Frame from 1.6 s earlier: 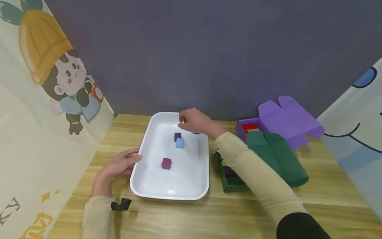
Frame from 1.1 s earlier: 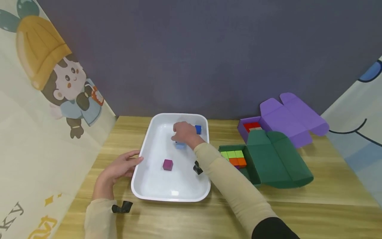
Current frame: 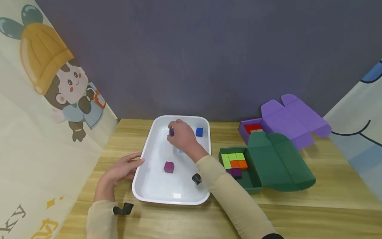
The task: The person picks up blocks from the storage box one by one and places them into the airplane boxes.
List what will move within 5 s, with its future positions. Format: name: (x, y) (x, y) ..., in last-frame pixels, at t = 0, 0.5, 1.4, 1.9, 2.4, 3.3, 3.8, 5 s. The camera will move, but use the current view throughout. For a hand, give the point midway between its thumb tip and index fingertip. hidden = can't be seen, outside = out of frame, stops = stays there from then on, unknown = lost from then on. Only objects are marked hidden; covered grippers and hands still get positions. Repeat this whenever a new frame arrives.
dark purple cube: (172, 131) (173, 134) (225, 157) (240, 165) (246, 169) stops
right hand: (170, 132) (172, 136) (224, 159) (242, 169) (249, 174) (248, 175) (250, 175) (221, 149)

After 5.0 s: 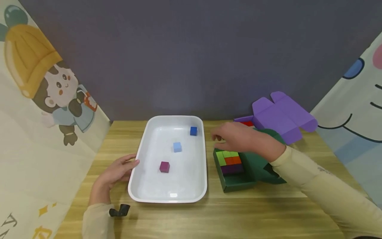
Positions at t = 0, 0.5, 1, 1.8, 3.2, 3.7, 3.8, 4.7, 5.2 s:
magenta cube: (164, 167) (164, 167) (164, 167) hidden (178, 161) (211, 159) (214, 160) (227, 173) (226, 173)
right hand: (216, 147) (174, 154) (153, 161) (162, 172) (180, 164) (213, 164) (217, 165) (227, 174) (224, 176)

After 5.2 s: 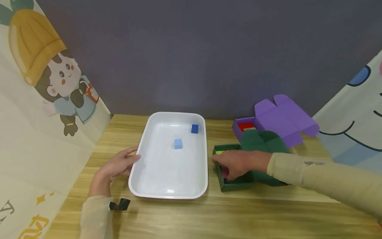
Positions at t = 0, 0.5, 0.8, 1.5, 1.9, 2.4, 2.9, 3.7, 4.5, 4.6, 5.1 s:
right hand: (223, 175) (222, 177) (221, 176) (222, 177) (222, 177) (222, 174) (211, 156) (176, 141) stops

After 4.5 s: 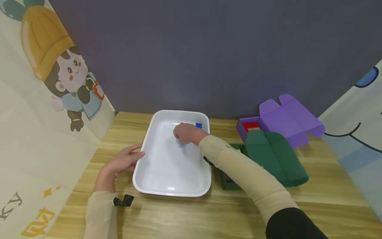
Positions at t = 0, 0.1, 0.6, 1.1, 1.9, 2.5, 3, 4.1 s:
light blue cube: (181, 143) (182, 143) (180, 142) (202, 149) (235, 171) (236, 174) stops
right hand: (182, 141) (181, 141) (181, 141) (203, 152) (238, 174) (239, 178) (236, 177) (242, 175)

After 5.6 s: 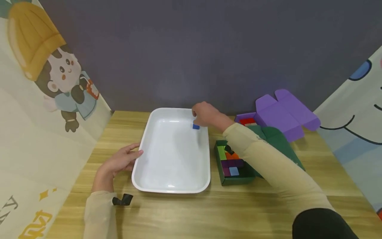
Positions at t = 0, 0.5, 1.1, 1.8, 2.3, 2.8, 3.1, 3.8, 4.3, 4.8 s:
dark blue cube: (196, 126) hidden hidden (217, 130) (241, 151) (243, 164) (242, 171) (246, 172) stops
right hand: (198, 120) (194, 120) (193, 123) (216, 132) (238, 153) (241, 167) (241, 171) stops

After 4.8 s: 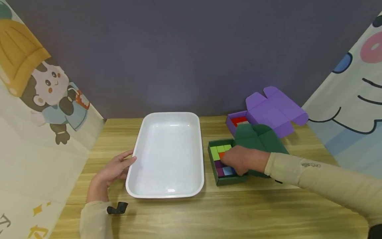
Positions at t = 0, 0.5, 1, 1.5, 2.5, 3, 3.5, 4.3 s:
dark blue cube: (233, 171) (231, 169) (230, 170) (286, 196) stops
green cardboard box: (245, 157) (245, 157) (245, 157) (245, 157) (253, 165) (271, 170) (289, 172) (307, 179)
right hand: (237, 170) (236, 170) (236, 171) (227, 163) (230, 190) (255, 200) (284, 211) (303, 219)

